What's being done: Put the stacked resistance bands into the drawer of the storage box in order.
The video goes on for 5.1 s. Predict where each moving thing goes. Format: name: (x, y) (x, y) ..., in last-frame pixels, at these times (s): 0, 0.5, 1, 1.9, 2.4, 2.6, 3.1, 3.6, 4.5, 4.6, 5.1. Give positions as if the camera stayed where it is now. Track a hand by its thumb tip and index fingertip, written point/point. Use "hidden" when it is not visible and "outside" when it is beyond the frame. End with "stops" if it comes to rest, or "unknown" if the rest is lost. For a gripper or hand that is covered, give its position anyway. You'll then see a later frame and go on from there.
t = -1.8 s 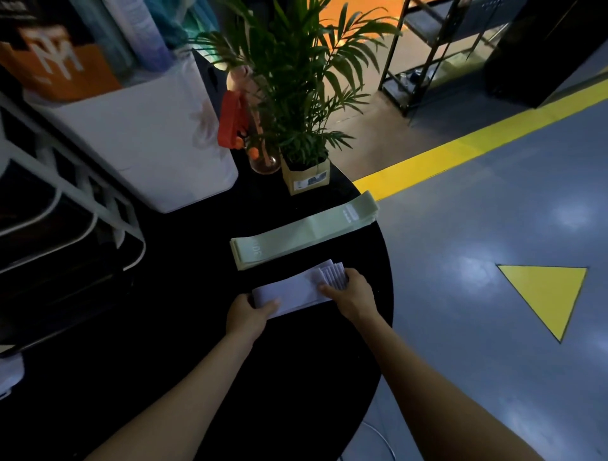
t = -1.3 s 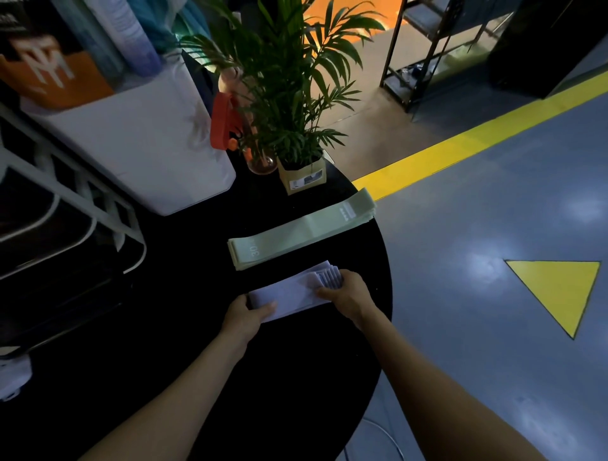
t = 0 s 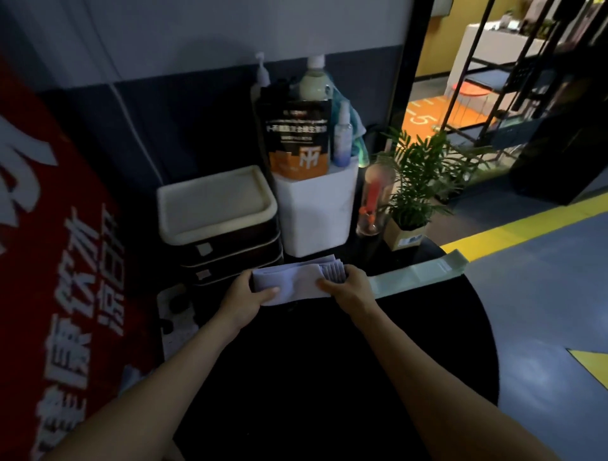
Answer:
stack of purple resistance bands: (297, 281) (255, 284) (244, 299) (248, 299) (247, 296) (247, 284) (241, 278) hidden hidden hidden hidden
dark plastic drawer with label: (258, 318) (258, 318) (258, 318) (258, 318) (255, 324) (253, 308) (244, 290) (242, 281) stops
dark plastic drawer with label: hidden hidden hidden hidden hidden hidden hidden (245, 295) (248, 295) (248, 296) (253, 313)
left hand: (278, 288)/(267, 275) (238, 293)/(230, 280) (224, 304)/(212, 300) (235, 315)/(241, 295) (228, 317)/(239, 295) (224, 305)/(235, 284) (201, 300)/(186, 287) (198, 291)/(186, 285) (220, 308)/(202, 299) (222, 306)/(203, 298) (220, 323)/(206, 319)
right hand: (318, 281)/(329, 281) (271, 281)/(282, 278) (256, 293)/(270, 286) (271, 296)/(264, 271) (276, 302)/(265, 290) (275, 288)/(262, 278) (274, 274)/(282, 256) (272, 266)/(282, 253) (273, 288)/(284, 278) (271, 288)/(282, 278) (281, 299)/(288, 296)

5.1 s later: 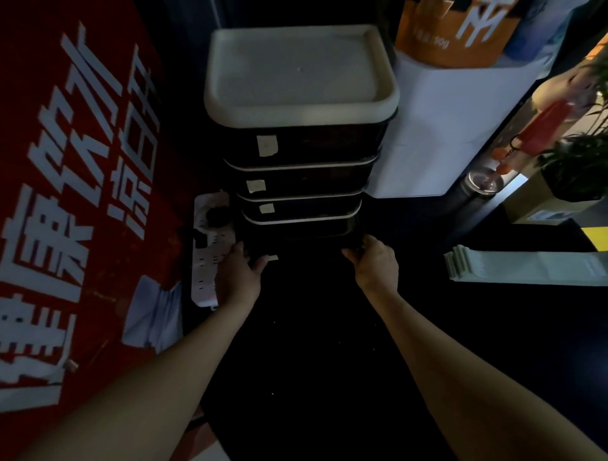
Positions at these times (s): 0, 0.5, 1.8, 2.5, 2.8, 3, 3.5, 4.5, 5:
stack of green resistance bands: (530, 267) (530, 267) (524, 268) (520, 268) (509, 278) (478, 289) (450, 302) (440, 300) (440, 300)
dark plastic drawer with label: (306, 253) (304, 280) stops
left hand: (264, 254)/(247, 244) (263, 282)/(249, 273) (463, 263)/(435, 257) (471, 266)/(471, 271) (464, 282)/(463, 287) (432, 297)/(426, 301) (399, 287)/(404, 296) (452, 297)/(416, 302) (446, 304)/(426, 303)
right hand: (347, 247)/(356, 245) (349, 277)/(356, 272) (517, 268)/(520, 254) (524, 273)/(520, 267) (515, 287)/(511, 272) (472, 303)/(466, 283) (400, 340)/(411, 310) (501, 290)/(513, 274) (494, 297)/(509, 299)

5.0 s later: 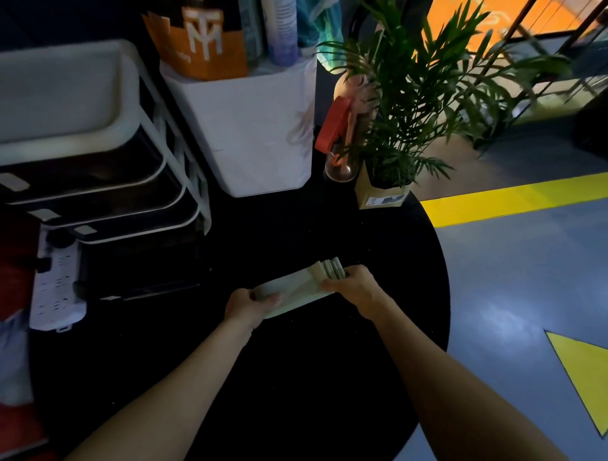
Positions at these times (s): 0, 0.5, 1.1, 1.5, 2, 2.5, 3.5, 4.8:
stack of green resistance bands: (298, 288) (299, 295) (291, 294) (227, 268) (159, 259) (149, 266) (147, 267) (144, 239)
dark plastic drawer with label: (147, 288) (147, 288) (147, 288) (147, 288) (147, 288) (147, 288) (147, 288) (146, 261)
left hand: (282, 295)/(272, 296) (286, 307)/(273, 295) (273, 307)/(259, 286) (198, 282)/(190, 254) (129, 268)/(133, 247) (126, 268)/(114, 254) (102, 299)/(135, 283) (108, 261)/(86, 240)
right hand: (322, 284)/(332, 285) (323, 297)/(333, 287) (312, 301)/(327, 284) (241, 282)/(265, 267) (165, 268)/(186, 258) (153, 270)/(173, 260) (175, 286)/(160, 259) (177, 251)/(187, 229)

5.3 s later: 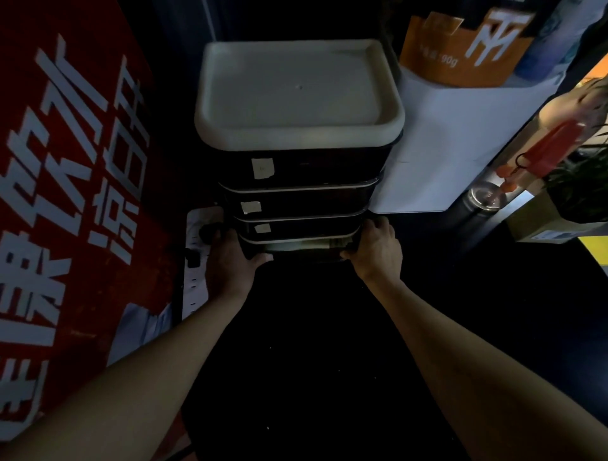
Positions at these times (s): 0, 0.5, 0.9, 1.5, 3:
dark plastic drawer with label: (304, 259) (302, 254) (308, 260) (315, 277) (302, 250)
left hand: (272, 252)/(240, 226) (269, 250)/(243, 231) (281, 268)/(283, 247) (288, 274)/(305, 252) (264, 252)/(241, 230)
right hand: (343, 251)/(362, 227) (343, 248)/(361, 235) (342, 253)/(332, 246) (349, 265)/(333, 251) (338, 246)/(354, 220)

